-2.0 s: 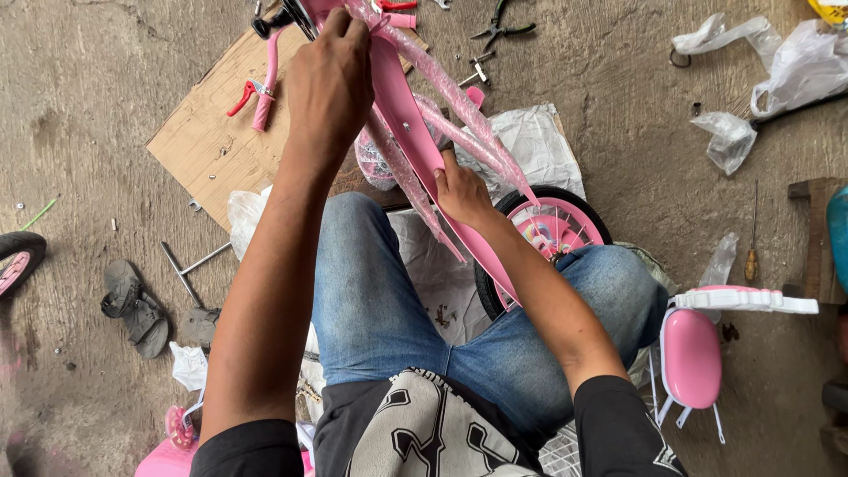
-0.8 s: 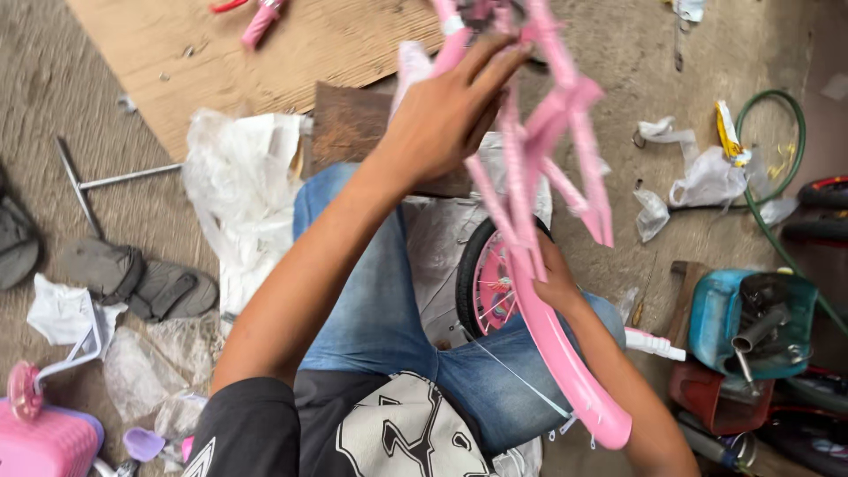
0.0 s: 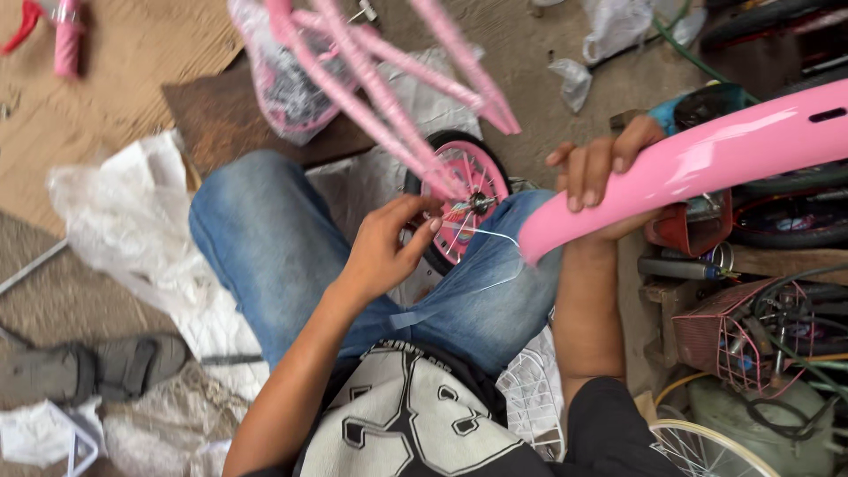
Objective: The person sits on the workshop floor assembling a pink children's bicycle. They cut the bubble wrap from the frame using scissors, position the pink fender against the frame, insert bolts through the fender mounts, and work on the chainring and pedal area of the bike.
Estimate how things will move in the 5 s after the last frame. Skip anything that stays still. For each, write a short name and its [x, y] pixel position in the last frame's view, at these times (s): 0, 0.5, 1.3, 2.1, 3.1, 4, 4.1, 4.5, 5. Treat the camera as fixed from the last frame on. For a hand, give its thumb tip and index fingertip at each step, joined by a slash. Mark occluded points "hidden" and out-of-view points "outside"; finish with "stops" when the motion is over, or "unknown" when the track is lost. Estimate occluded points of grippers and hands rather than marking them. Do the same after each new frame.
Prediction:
pink bicycle fender: [702, 156] [647, 109] [371, 63] [364, 42] [378, 79] [347, 36] [346, 32] [341, 31] [346, 45]
left hand: [438, 223]/[439, 207] [417, 186]/[418, 155] outside outside outside outside outside outside outside
right hand: [677, 167]/[625, 167] [553, 141]/[506, 134] [369, 77]/[365, 93] [325, 46]/[313, 44] [343, 120]/[369, 47] [329, 104]/[355, 34] [331, 100]/[359, 31] [334, 99]/[362, 34] [330, 102]/[354, 39]

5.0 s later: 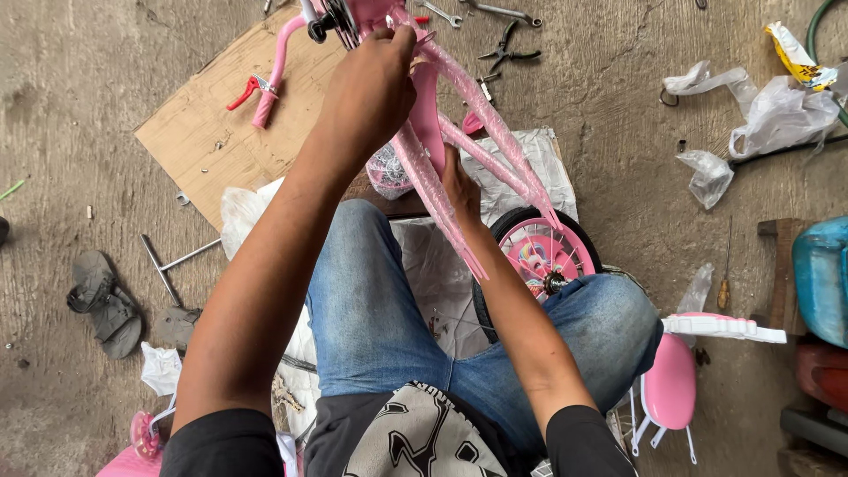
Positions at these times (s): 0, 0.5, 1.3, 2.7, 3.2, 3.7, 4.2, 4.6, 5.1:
pink bicycle fender: [428, 130] [423, 137] [439, 165] [498, 135] [516, 150] [486, 144] [436, 169] [427, 150] [427, 134]
left hand: [407, 66]/[410, 38] [403, 78]/[408, 39] [409, 83]/[407, 42] [356, 149]/[324, 127] [367, 163]/[342, 143] [353, 160]/[326, 137] [383, 155]/[345, 101] [437, 88]/[407, 35] [433, 80]/[422, 50]
right hand: [415, 171]/[444, 123] [440, 159]/[439, 116] [426, 169]/[445, 145] [459, 155]/[483, 128] [476, 168]/[478, 163] [447, 171]/[461, 145] [430, 157]/[449, 127] [418, 152]/[440, 115] [405, 170]/[439, 127]

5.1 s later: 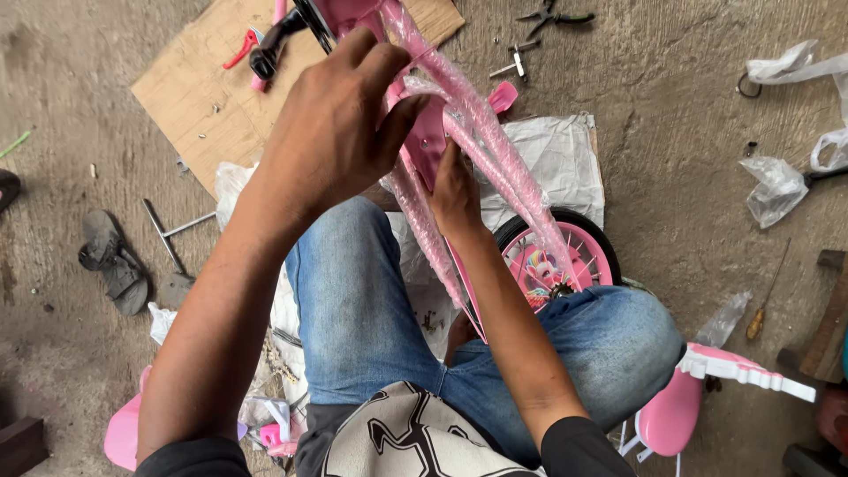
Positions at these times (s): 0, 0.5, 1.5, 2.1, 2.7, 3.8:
left hand: [423, 104]/[409, 62] [402, 79]/[395, 66] [384, 86]/[386, 72] [430, 73]/[416, 59] [422, 68]/[411, 66] [406, 65]/[414, 52]
right hand: [407, 168]/[452, 118] [399, 177]/[453, 125] [400, 181]/[439, 126] [408, 160]/[450, 107] [409, 167]/[447, 126] [412, 171]/[440, 138]

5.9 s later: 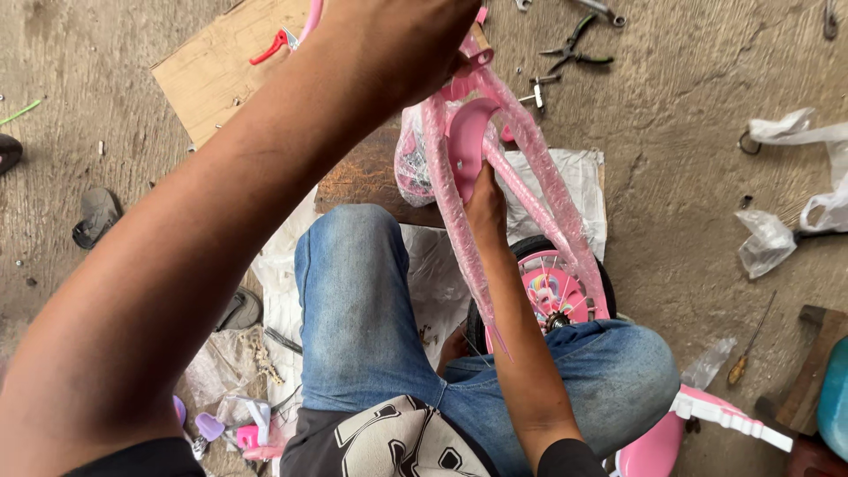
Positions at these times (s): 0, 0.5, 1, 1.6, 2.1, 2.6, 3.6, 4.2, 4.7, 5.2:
pink bicycle fender: [466, 152] [475, 137] [475, 145] [467, 154] [465, 153] [468, 151] [474, 157] [573, 227] [785, 343] [777, 428]
left hand: [459, 74]/[455, 10] [481, 102]/[445, 25] [468, 96]/[445, 38] [463, 79]/[459, 59] [455, 86]/[458, 73] [464, 85]/[462, 84] [490, 91]/[479, 64] [251, 240]/[255, 229] [252, 234]/[254, 222] [252, 218]/[252, 203]
right hand: [440, 181]/[486, 140] [461, 169]/[487, 134] [462, 171]/[492, 132] [450, 188]/[486, 153] [444, 191]/[483, 152] [434, 183]/[476, 142] [448, 184]/[471, 151] [543, 215]/[553, 202] outside outside

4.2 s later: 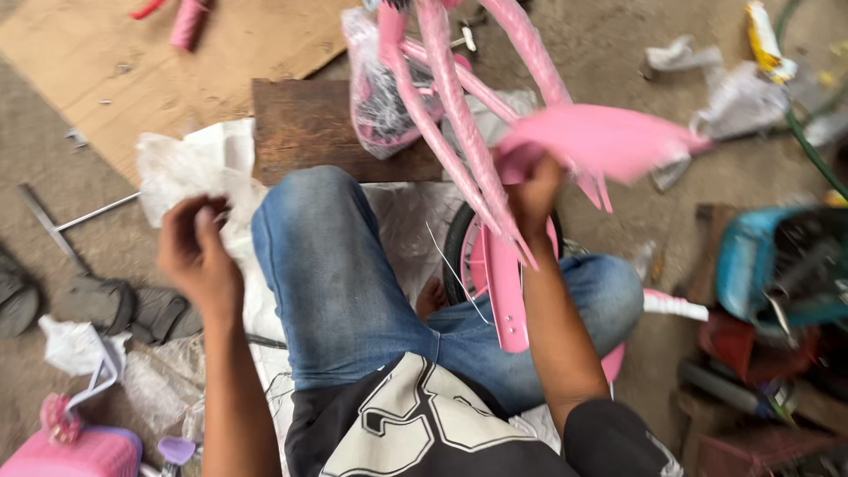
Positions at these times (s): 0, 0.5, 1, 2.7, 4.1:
pink bicycle fender: [543, 146] [736, 204] [749, 265] hidden [514, 178]
left hand: [204, 212]/[205, 198] [196, 210]/[196, 196] [195, 189]/[191, 172] [406, 174]/[398, 148] [474, 281]/[470, 271]
right hand: [516, 137]/[519, 126] outside outside unknown

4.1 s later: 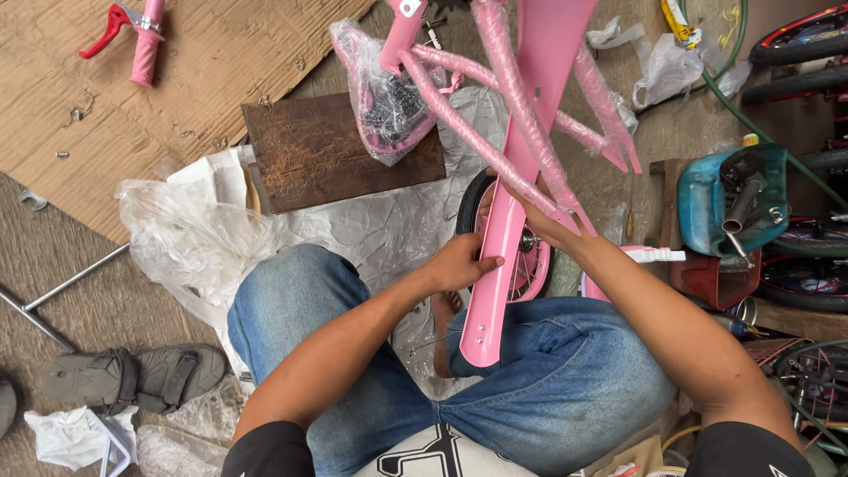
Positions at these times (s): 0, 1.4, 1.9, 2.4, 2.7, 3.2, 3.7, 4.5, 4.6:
pink bicycle fender: [521, 159] [570, 209] [603, 173] [544, 201] [572, 208] [551, 244] [541, 228] [545, 221] [550, 224]
left hand: [499, 263]/[490, 256] [504, 244]/[473, 124] [562, 208]/[524, 121] [447, 165]/[445, 123] [538, 251]/[534, 139] [540, 284]/[538, 199] [529, 266]/[521, 188] [543, 262]/[535, 179] [547, 265]/[541, 182]
right hand: [505, 184]/[494, 176] [631, 260]/[668, 190] [659, 225]/[707, 147] [599, 235]/[638, 169] [591, 234]/[623, 173] [557, 277]/[558, 203] [552, 264]/[556, 191] [560, 261]/[567, 184] [562, 262]/[566, 187]

